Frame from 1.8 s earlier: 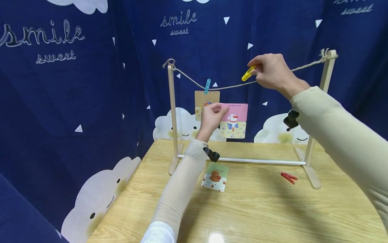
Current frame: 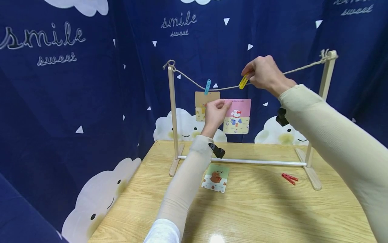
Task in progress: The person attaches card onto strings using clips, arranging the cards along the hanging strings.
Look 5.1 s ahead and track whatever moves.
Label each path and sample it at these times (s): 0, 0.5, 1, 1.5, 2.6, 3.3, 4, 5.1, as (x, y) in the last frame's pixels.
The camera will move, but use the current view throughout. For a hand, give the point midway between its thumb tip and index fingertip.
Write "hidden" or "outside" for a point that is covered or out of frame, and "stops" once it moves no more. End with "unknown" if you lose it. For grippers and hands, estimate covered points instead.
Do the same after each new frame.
pink and yellow cartoon card: (237, 116) (236, 114) (237, 111) (238, 110) (238, 110) (239, 110) (243, 108) (243, 108)
yellow clothespin: (244, 81) (244, 84) (244, 86) stops
left hand: (232, 102) (232, 100) (233, 97) (234, 95) (235, 97) (230, 100) (225, 108) (219, 142)
right hand: (250, 76) (249, 78) (247, 80) (245, 81) (245, 84) (245, 83) (247, 81) (266, 126)

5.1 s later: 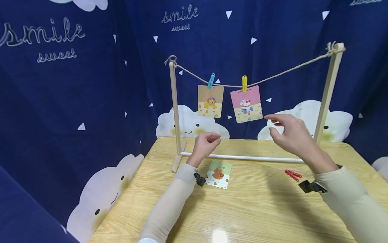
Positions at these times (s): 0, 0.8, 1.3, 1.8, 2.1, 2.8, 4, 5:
left hand: (222, 138) (221, 154) (221, 158) (220, 160) (220, 161) (219, 162) (218, 165) (218, 165)
right hand: (270, 122) (282, 149) (287, 158) (288, 164) (289, 167) (291, 174) (294, 177) (295, 177)

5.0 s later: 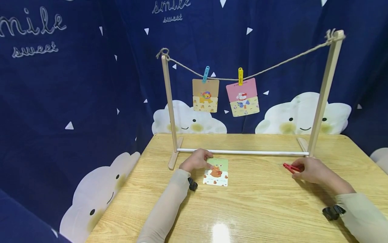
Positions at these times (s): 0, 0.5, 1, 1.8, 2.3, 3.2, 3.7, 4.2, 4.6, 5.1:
green and white cartoon card: (216, 172) (216, 172) (216, 172) (216, 171) (216, 169) (217, 165) (218, 162) (220, 160) (221, 158) (222, 157)
red clothespin: (292, 168) (292, 168) (292, 168) (291, 167) (290, 165) (289, 161) (289, 159) (288, 156) (287, 154) (285, 153)
left hand: (215, 162) (215, 162) (215, 162) (215, 160) (215, 157) (216, 151) (217, 149) (217, 147) stops
right hand: (294, 172) (294, 172) (294, 172) (292, 170) (292, 168) (290, 164) (290, 162) (289, 159) (288, 158) (287, 157)

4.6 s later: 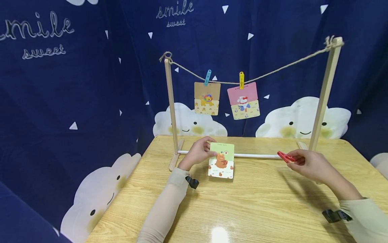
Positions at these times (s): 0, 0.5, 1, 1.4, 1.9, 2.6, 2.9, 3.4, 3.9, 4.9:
green and white cartoon card: (221, 160) (223, 159) (224, 156) (225, 154) (226, 152) (230, 151) (232, 149) (239, 144) (248, 133) (266, 113)
red clothespin: (287, 157) (285, 156) (285, 154) (285, 152) (287, 148) (294, 141) (299, 139) (305, 128) (308, 110) (308, 75)
left hand: (219, 148) (218, 148) (218, 149) (217, 148) (218, 148) (222, 146) (224, 145) (233, 139) (241, 129) (259, 109)
right hand: (288, 161) (287, 160) (287, 158) (290, 156) (291, 152) (298, 144) (304, 141) (312, 128) (318, 109) (315, 69)

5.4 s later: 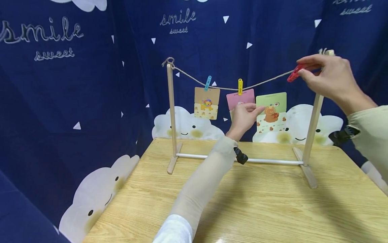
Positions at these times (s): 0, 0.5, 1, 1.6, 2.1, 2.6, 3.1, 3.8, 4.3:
green and white cartoon card: (271, 113) (277, 108) (280, 105) (277, 104) (277, 104) (276, 103) stops
red clothespin: (296, 73) (287, 64) (282, 65) (281, 68) (280, 73) (280, 75) stops
left hand: (265, 108) (270, 105) (273, 101) (271, 100) (271, 99) (270, 99) (270, 97) stops
right hand: (301, 67) (292, 57) (287, 58) (287, 63) (286, 66) (286, 69) (285, 70) stops

